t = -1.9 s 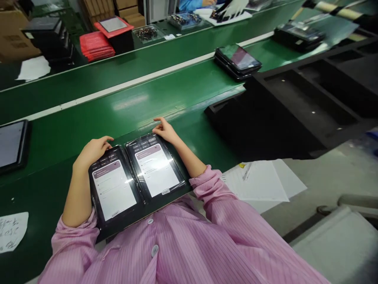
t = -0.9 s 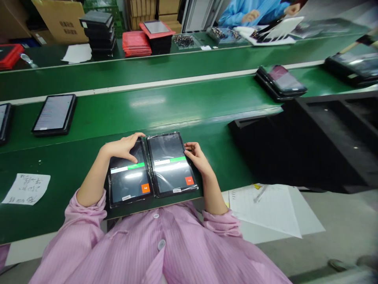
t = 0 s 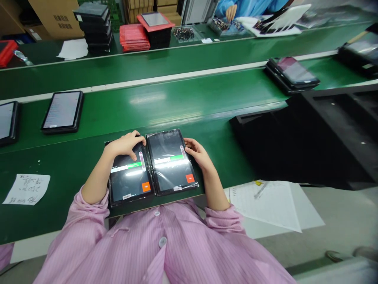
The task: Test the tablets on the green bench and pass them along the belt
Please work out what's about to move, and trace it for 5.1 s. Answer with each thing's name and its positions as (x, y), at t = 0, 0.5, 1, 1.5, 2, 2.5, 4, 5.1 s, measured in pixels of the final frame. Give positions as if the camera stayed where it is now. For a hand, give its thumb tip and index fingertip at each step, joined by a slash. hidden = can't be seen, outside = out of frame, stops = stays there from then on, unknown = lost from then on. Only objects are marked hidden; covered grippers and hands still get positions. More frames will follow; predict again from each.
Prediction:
black tablet: (129, 172) (129, 172) (129, 172) (129, 170) (128, 170) (128, 169) (130, 174) (111, 175)
black tablet: (171, 162) (171, 163) (170, 163) (171, 162) (171, 162) (170, 162) (173, 162) (142, 175)
left hand: (134, 159)/(144, 146) (137, 159)/(145, 142) (136, 158)/(141, 136) (115, 152)/(115, 143) (110, 168)/(109, 161) (112, 181)/(104, 163) (147, 147)/(144, 142) (88, 160)/(102, 149)
right hand: (184, 149)/(182, 140) (184, 148)/(182, 140) (184, 148)/(182, 140) (184, 148)/(183, 140) (184, 148)/(182, 140) (161, 188)/(157, 180) (181, 137)/(180, 135) (155, 153)/(151, 147)

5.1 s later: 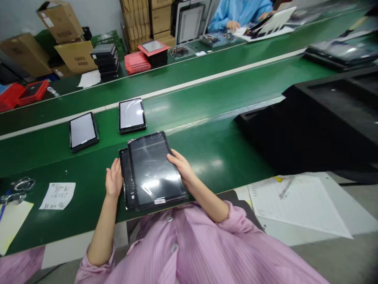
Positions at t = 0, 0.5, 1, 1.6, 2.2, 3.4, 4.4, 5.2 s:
black tablet: (127, 180) (158, 175) (195, 123) hidden hidden hidden hidden hidden
black tablet: (156, 170) (149, 162) (180, 103) (206, 86) stops
black tablet: (83, 131) (83, 131) (83, 131) (95, 123) (102, 117) (136, 150) (136, 154) (134, 155)
black tablet: (132, 114) (132, 114) (132, 114) (132, 114) (148, 93) (174, 148) (171, 148) (165, 147)
left hand: (107, 166)/(118, 157) (130, 165)/(133, 156) (166, 126)/(168, 122) (101, 132)/(105, 129) (105, 135)/(108, 134) (144, 178)/(139, 172) (118, 161)/(112, 152) (114, 130)/(127, 135)
right hand: (165, 155)/(161, 150) (196, 185)/(195, 189) (198, 134)/(196, 135) unknown

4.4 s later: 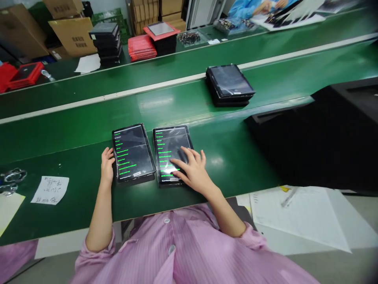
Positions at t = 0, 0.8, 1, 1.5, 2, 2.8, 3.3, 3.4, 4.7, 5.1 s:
black tablet: (133, 153) (132, 155) (133, 163) (134, 171) (137, 173) (136, 170) (136, 170) (137, 169) (146, 174) (145, 173)
black tablet: (174, 155) (165, 159) (163, 169) (174, 168) (174, 162) (174, 151) (177, 152) (180, 146) (236, 162) (224, 166)
left hand: (114, 158)/(108, 147) (111, 124)/(125, 129) (116, 129)/(127, 136) (127, 170)/(123, 141) (143, 140)/(144, 142) (144, 149)/(145, 141) (142, 140)/(143, 142) (141, 136)/(139, 144) (143, 142)/(139, 135) (141, 138)/(138, 134)
right hand: (174, 170)/(172, 160) (183, 120)/(171, 126) (181, 125)/(170, 134) (175, 174)/(169, 169) (189, 125)/(175, 133) (184, 134)/(178, 142) (185, 132)/(179, 138) (191, 125)/(182, 128) (185, 125)/(184, 135) (178, 139)/(182, 131)

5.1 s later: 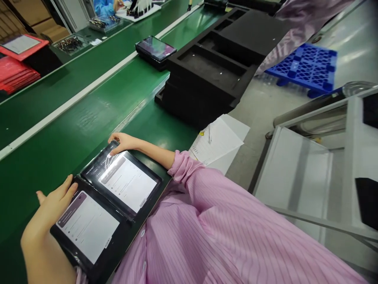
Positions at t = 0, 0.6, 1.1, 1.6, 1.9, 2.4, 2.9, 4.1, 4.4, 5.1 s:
black tablet: (86, 223) (89, 223) (89, 222) (91, 219) (92, 223) (93, 223) (94, 228) stops
black tablet: (123, 178) (124, 180) (125, 179) (130, 179) stops
left hand: (73, 181)/(72, 176) (79, 194)/(70, 179) (80, 195)/(70, 179) (64, 183)/(67, 177) (89, 208)/(81, 175) (90, 207)/(88, 180) (85, 212)/(96, 190) (85, 212)/(92, 189) stops
right hand: (109, 156)/(110, 144) (109, 155)/(112, 144) (109, 154)/(112, 143) (115, 142)/(116, 137) (125, 166)/(117, 145) (133, 161)/(129, 153) (133, 162)/(129, 155) (133, 161)/(125, 153) stops

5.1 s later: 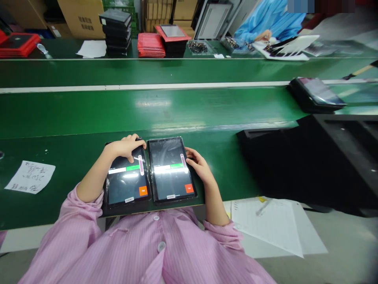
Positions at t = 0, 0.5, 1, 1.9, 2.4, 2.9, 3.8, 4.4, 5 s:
left hand: (130, 160)/(144, 150) (130, 160)/(144, 150) (130, 160)/(144, 150) (130, 160)/(144, 150) (116, 175)/(121, 153) (120, 186)/(124, 161) (140, 151)/(145, 146) (140, 150)/(144, 146) (139, 151)/(142, 137)
right hand: (186, 159)/(184, 149) (186, 160)/(184, 149) (186, 160)/(184, 149) (186, 159)/(184, 149) (190, 176)/(184, 168) (181, 184)/(177, 174) (184, 151)/(183, 145) (184, 151)/(182, 145) (184, 151)/(180, 142)

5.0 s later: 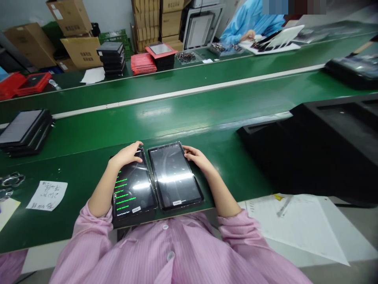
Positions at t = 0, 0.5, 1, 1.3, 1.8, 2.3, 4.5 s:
black tablet: (133, 184) (133, 184) (134, 183) (143, 179) (155, 174) (156, 172) hidden
black tablet: (175, 175) (175, 176) (174, 176) (187, 178) (160, 170) (156, 163) (165, 107)
stack of black tablets: (25, 131) (25, 131) (25, 131) (25, 131) (25, 131) (25, 131) (107, 146)
left hand: (141, 160)/(143, 147) (123, 164)/(116, 155) (111, 188)/(114, 181) (123, 184)/(123, 176) (125, 183)/(127, 170) (128, 150)/(137, 143) (148, 159)/(145, 158)
right hand: (185, 156)/(180, 147) (191, 166)/(187, 162) (185, 167)/(181, 166) (202, 169)/(197, 166) (185, 162)/(180, 152) (172, 139)/(165, 133) (164, 137)/(163, 131)

